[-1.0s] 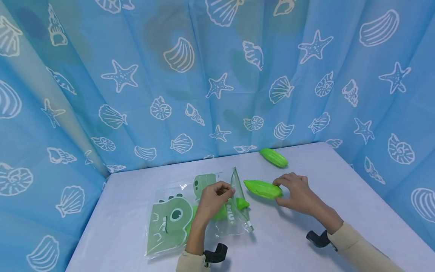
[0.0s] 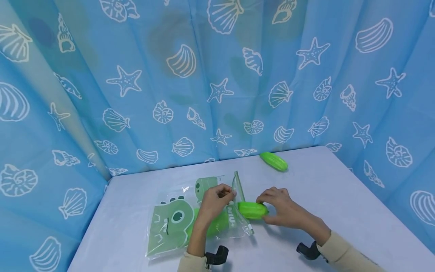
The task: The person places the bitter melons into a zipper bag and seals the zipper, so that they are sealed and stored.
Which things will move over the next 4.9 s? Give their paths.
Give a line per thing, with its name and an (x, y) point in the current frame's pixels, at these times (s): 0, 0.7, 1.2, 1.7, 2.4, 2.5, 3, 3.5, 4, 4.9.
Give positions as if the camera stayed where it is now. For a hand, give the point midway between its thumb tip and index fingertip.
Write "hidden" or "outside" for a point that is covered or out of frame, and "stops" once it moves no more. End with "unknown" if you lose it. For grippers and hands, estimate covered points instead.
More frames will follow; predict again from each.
green bitter melon: (249, 210) (241, 208) (237, 207) stops
right hand: (261, 208) (251, 206) (244, 203) (240, 203) (255, 189) (258, 185) (270, 171) (279, 163) (282, 163) (285, 162)

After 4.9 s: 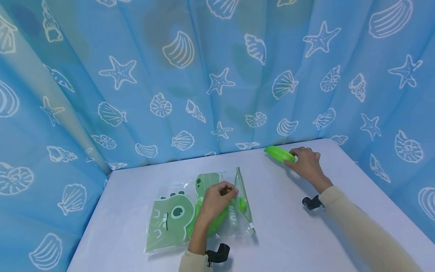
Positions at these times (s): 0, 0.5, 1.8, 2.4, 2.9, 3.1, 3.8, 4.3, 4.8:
green bitter melon: (280, 155) (276, 161) (264, 184) (255, 190) (248, 190) (245, 190) (242, 187) (241, 186) (240, 192)
right hand: (288, 156) (288, 163) (277, 183) (266, 188) (257, 188) (254, 188) (245, 185) (242, 184) (244, 176)

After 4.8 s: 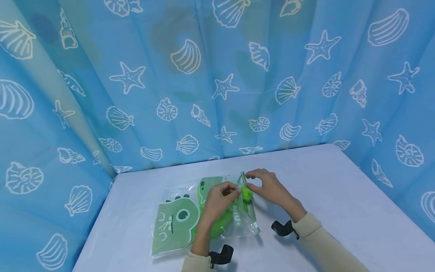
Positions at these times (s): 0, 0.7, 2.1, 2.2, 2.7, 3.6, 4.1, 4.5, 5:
clear zipper bag with green dinosaur print: (203, 214) (220, 204) (235, 174) (238, 171) (238, 170) (239, 179) (239, 181) (240, 182) (243, 182)
green bitter melon: (245, 194) (255, 181) hidden hidden hidden hidden hidden hidden hidden
left hand: (243, 188) (239, 172) (198, 162) (201, 169) (191, 158) (194, 157) (198, 159) stops
right hand: (248, 178) (264, 162) (282, 141) (288, 138) (295, 139) (227, 150) (206, 158) (209, 159) (226, 159)

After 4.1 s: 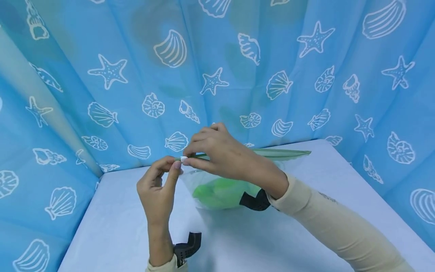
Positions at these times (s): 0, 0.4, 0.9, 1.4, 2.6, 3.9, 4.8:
right hand: (190, 161) (194, 161) (212, 161) (229, 160) (259, 158) (287, 158) (301, 160)

